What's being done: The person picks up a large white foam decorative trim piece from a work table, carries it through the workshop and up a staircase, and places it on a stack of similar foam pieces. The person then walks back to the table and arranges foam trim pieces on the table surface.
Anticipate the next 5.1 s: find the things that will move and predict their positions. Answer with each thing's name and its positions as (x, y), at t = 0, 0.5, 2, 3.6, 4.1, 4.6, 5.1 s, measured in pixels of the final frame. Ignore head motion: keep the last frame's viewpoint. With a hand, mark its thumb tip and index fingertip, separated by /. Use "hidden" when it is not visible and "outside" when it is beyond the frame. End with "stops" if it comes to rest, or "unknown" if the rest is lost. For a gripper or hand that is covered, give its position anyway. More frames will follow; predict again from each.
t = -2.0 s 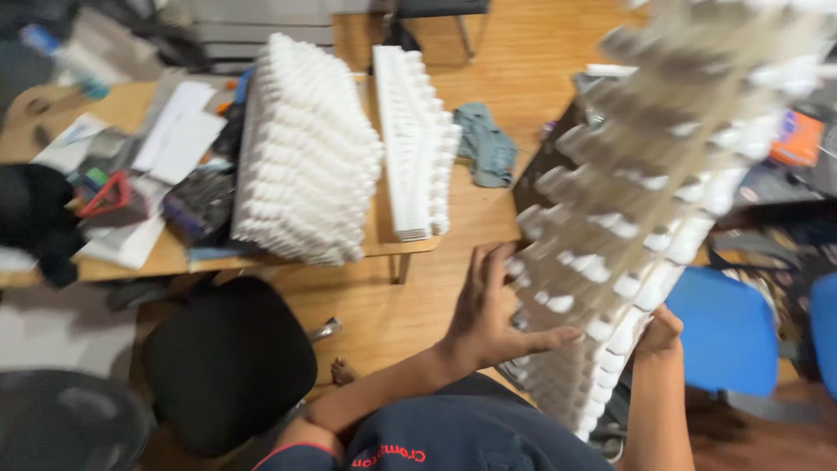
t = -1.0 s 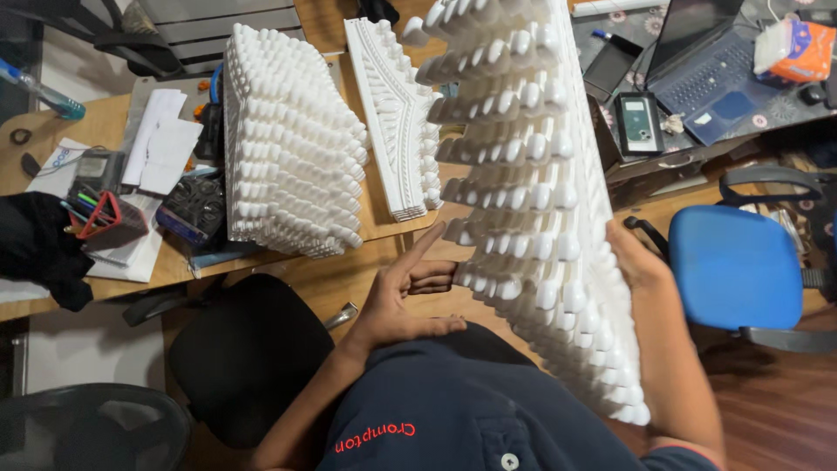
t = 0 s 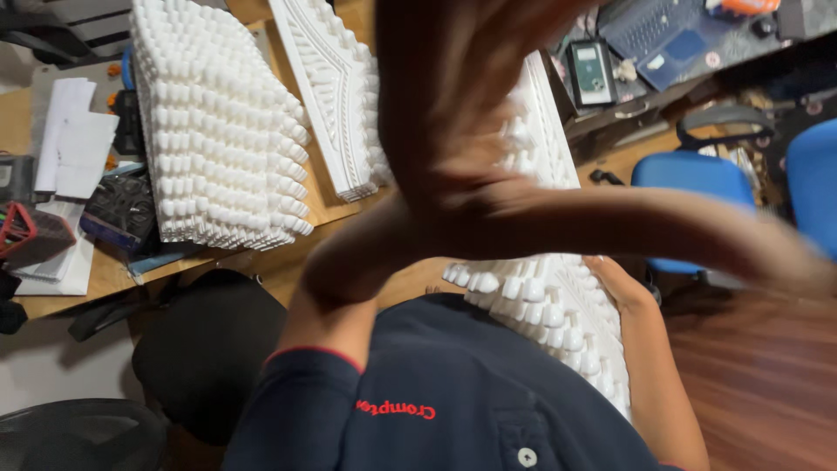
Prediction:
stack of white foam trim pieces: (556, 281) (557, 287) (557, 299) (563, 283) (596, 328) (578, 290) (539, 261)
left hand: (576, 139)/(575, 40) (752, 148)/(809, 44) (671, 186)/(685, 94) (654, 214)/(669, 124) (654, 252)/(652, 162) unknown
right hand: (581, 253)/(573, 250) (602, 238)/(600, 233) (603, 230)/(602, 226) (602, 242)/(600, 238) (617, 244)/(614, 241) (617, 265)/(613, 263) (578, 276)/(570, 272)

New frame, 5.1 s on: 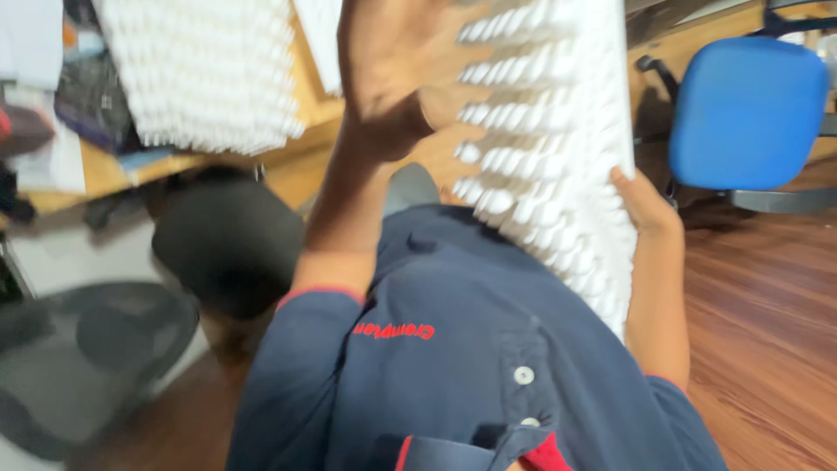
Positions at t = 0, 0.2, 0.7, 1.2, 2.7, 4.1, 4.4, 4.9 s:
stack of white foam trim pieces: (569, 150) (549, 130) (546, 25) outside outside outside outside outside
left hand: (482, 86)/outside (428, 109)/(409, 64) (489, 92)/(480, 52) outside outside outside outside outside
right hand: (611, 169)/(602, 165) (597, 166)/(585, 150) (605, 44)/(611, 33) outside outside outside outside outside

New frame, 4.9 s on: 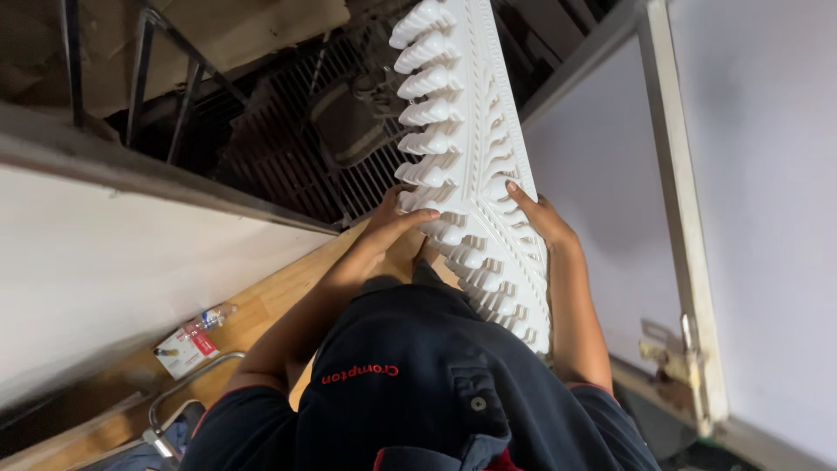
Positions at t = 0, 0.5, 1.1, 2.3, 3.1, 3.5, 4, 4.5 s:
stack of white foam trim pieces: (477, 183) (405, 105) outside outside outside outside outside outside
left hand: (434, 216)/(413, 187) (381, 152)/(362, 151) (312, 40)/(297, 58) (260, 17)/(248, 32) outside outside outside outside
right hand: (507, 184)/(514, 192) (439, 96)/(451, 114) outside outside outside outside outside outside

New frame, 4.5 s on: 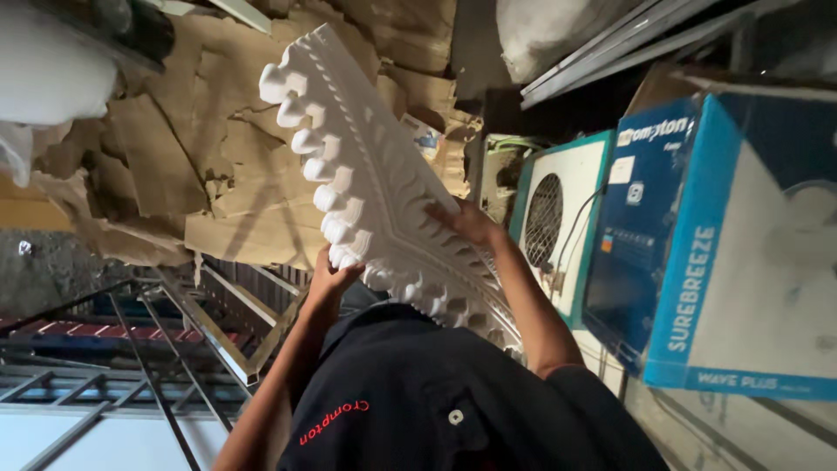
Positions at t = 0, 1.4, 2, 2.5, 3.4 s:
stack of white foam trim pieces: (386, 209) outside outside outside outside
left hand: (358, 265)/(343, 239) outside outside outside outside
right hand: (428, 210)/(427, 205) outside outside outside outside

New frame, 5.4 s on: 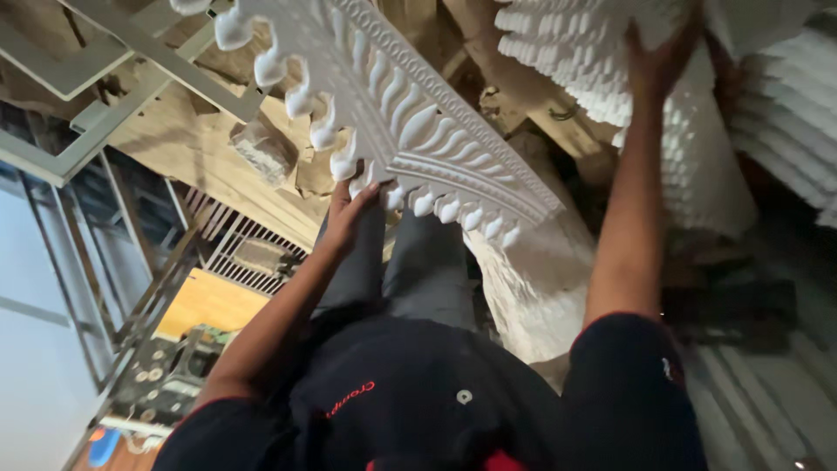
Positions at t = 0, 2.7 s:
stack of white foam trim pieces: (386, 124) (119, 305)
left hand: (370, 189)/(364, 165) (80, 313)/(85, 306)

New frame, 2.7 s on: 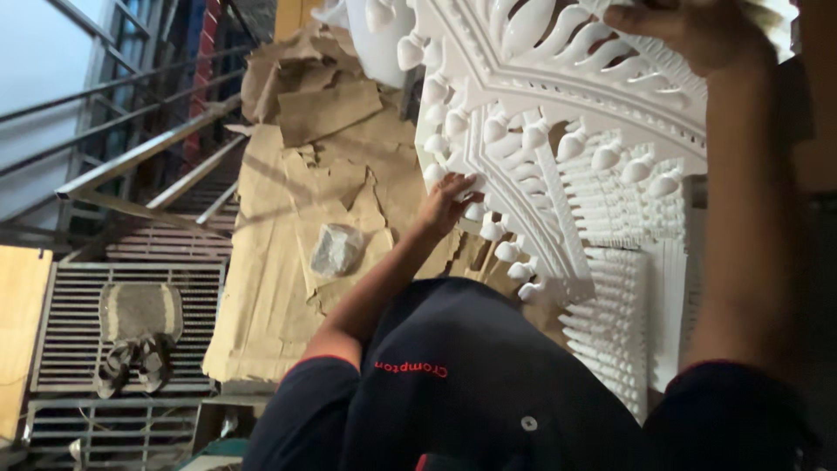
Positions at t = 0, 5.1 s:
stack of white foam trim pieces: (510, 190) (576, 232)
left hand: (472, 173)/(468, 174) (523, 165)/(534, 167)

